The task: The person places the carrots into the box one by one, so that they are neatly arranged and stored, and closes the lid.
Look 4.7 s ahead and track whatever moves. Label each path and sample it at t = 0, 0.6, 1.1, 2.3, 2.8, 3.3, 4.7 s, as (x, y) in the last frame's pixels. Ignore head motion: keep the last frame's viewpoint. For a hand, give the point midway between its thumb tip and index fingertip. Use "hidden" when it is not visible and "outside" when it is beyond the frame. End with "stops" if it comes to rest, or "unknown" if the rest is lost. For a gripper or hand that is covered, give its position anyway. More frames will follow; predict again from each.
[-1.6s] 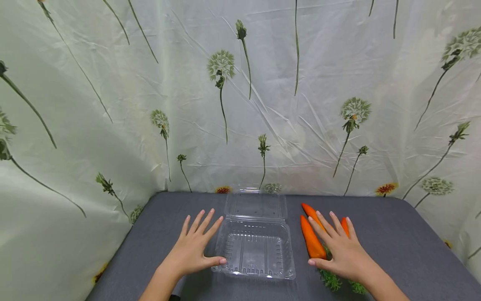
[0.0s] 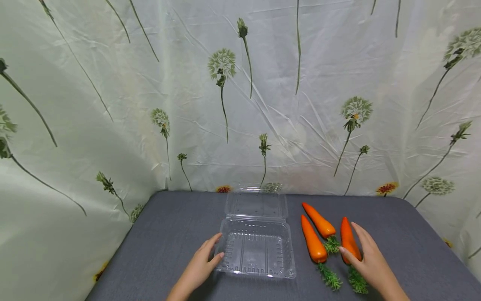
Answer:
orange carrot with green top: (349, 241) (349, 241) (348, 239) (345, 224) (323, 219) (297, 221) (252, 231)
right hand: (344, 235) (346, 247) (350, 248) (355, 233) (339, 230) (316, 227) (265, 230)

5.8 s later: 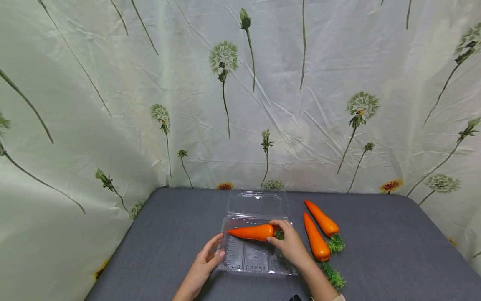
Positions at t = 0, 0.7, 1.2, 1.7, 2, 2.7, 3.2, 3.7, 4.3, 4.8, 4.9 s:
orange carrot with green top: (323, 219) (323, 219) (323, 219) (323, 219) (323, 219) (323, 219) (323, 218) (325, 218) (327, 215) (317, 210) (315, 209)
right hand: (266, 232) (266, 230) (272, 224) (296, 216) (311, 215) (328, 220) (331, 224) (333, 227) (335, 224) (329, 218) (327, 218)

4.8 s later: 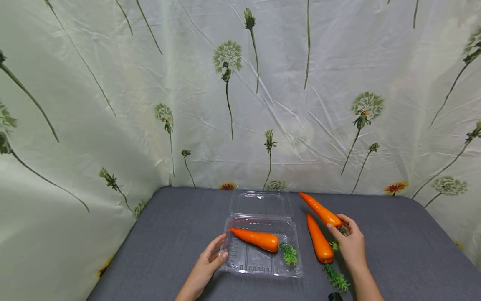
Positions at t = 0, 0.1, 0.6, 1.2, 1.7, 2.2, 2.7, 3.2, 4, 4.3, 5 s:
orange carrot with green top: (322, 212) (319, 210) (303, 209) (275, 220) (262, 229) (256, 238) (255, 242) (256, 245) (257, 249) stops
right hand: (332, 220) (330, 219) (315, 219) (287, 228) (274, 235) (268, 242) (266, 246) (265, 249) (270, 237) (278, 231) (302, 233)

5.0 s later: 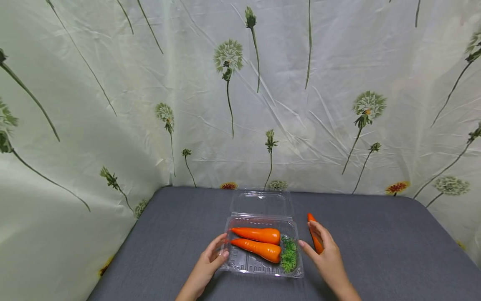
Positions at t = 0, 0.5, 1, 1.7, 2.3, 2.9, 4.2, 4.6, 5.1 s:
orange carrot with green top: (317, 238) (317, 238) (321, 238) (320, 238) (317, 225) (298, 213) (271, 220) (267, 232) (261, 246)
right hand: (303, 233) (316, 239) (323, 244) (326, 249) (323, 236) (307, 227) (278, 238) (279, 247) (277, 254)

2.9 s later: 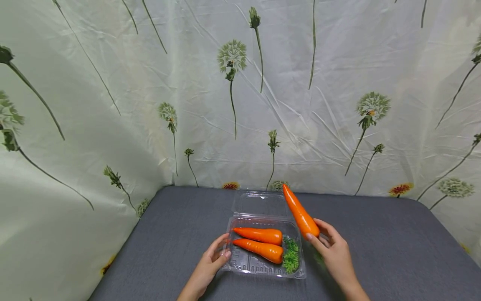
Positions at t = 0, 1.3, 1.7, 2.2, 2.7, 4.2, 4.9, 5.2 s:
orange carrot with green top: (301, 214) (273, 221) (269, 232) (264, 246) (260, 257) stops
left hand: (227, 246) (227, 245) (227, 245) (227, 245) (227, 245) (225, 240) (225, 209) (229, 206)
right hand: (309, 228) (281, 238) (281, 247) (280, 255) (275, 260) (292, 226) (296, 210) (295, 207)

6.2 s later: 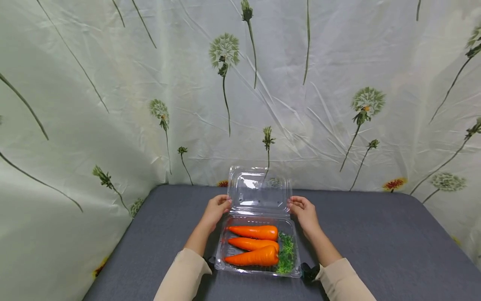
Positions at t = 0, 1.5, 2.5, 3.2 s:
clear plastic box's hinged lid: (259, 190) (260, 225) (259, 242) (259, 245)
left hand: (228, 201) (224, 222) (225, 244) (220, 253)
right hand: (288, 202) (293, 225) (291, 249) (295, 255)

